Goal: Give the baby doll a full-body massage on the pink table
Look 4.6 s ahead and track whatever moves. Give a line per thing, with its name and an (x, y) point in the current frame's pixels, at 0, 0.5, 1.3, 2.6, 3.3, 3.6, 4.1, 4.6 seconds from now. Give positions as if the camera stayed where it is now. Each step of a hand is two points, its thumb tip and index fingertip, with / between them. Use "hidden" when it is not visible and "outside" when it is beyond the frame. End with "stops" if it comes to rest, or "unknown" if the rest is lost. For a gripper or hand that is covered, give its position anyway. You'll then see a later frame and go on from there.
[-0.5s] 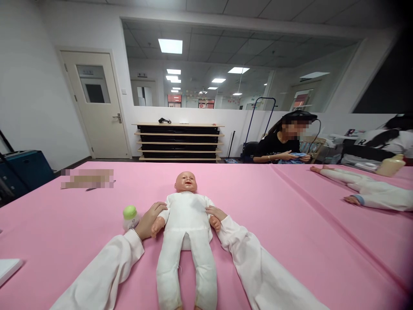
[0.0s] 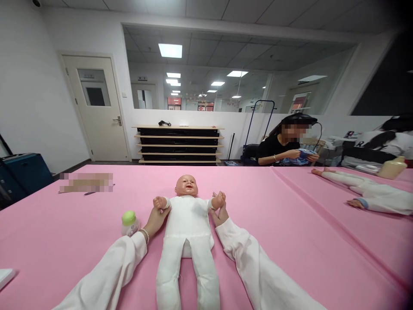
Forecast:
left hand: (169, 205)/(165, 199) (168, 193)/(159, 186) (166, 195)/(166, 190) (161, 232)/(168, 220) (158, 234)/(167, 220) (167, 207)/(161, 198) (168, 193)/(166, 183) (166, 194)/(164, 186)
right hand: (209, 203)/(215, 191) (208, 191)/(211, 181) (207, 193)/(206, 184) (213, 225)/(207, 225) unknown

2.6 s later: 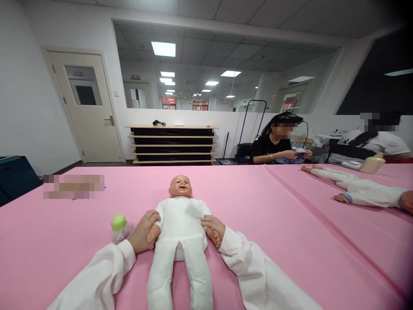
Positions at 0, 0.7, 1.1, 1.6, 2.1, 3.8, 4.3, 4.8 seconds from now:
left hand: (154, 236)/(161, 223) (151, 237)/(160, 222) (160, 209)/(153, 200) (161, 195)/(159, 184) (159, 196)/(157, 187) (152, 223)/(154, 211) (146, 240)/(161, 222) (145, 240)/(161, 221)

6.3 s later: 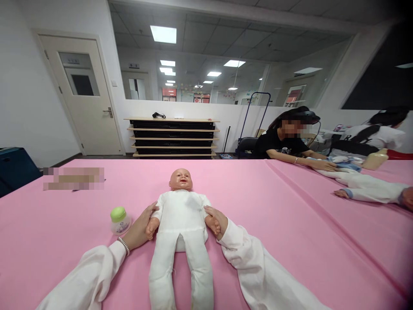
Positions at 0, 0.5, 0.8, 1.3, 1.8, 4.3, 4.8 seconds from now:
left hand: (151, 230)/(157, 204) (163, 193)/(151, 183) (164, 190)/(159, 180) (163, 190)/(164, 180) (163, 191)/(161, 179) (151, 228)/(163, 212) (151, 228)/(163, 211)
right hand: (205, 209)/(202, 203) (206, 188)/(212, 178) (203, 187)/(205, 176) (201, 187)/(201, 179) (203, 187)/(203, 179) unknown

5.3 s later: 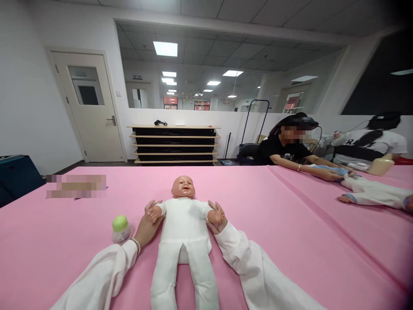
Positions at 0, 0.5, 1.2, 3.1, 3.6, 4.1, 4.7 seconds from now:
left hand: (162, 215)/(160, 201) (164, 195)/(162, 184) (163, 197)/(164, 187) (152, 237)/(166, 220) (152, 238)/(164, 215) (162, 212)/(159, 197) (164, 197)/(166, 188)
right hand: (205, 214)/(206, 203) (205, 193)/(206, 183) (203, 192)/(203, 187) unknown

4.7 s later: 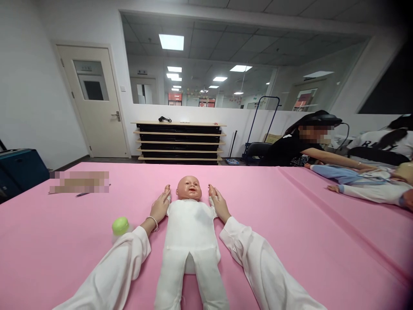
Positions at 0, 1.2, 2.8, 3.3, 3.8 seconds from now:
baby doll in white bodysuit: (190, 239) (189, 229) (186, 237) stops
left hand: (169, 199)/(171, 188) (160, 206)/(152, 194) (156, 202)/(134, 205) (155, 204)/(134, 207) (161, 204)/(142, 196)

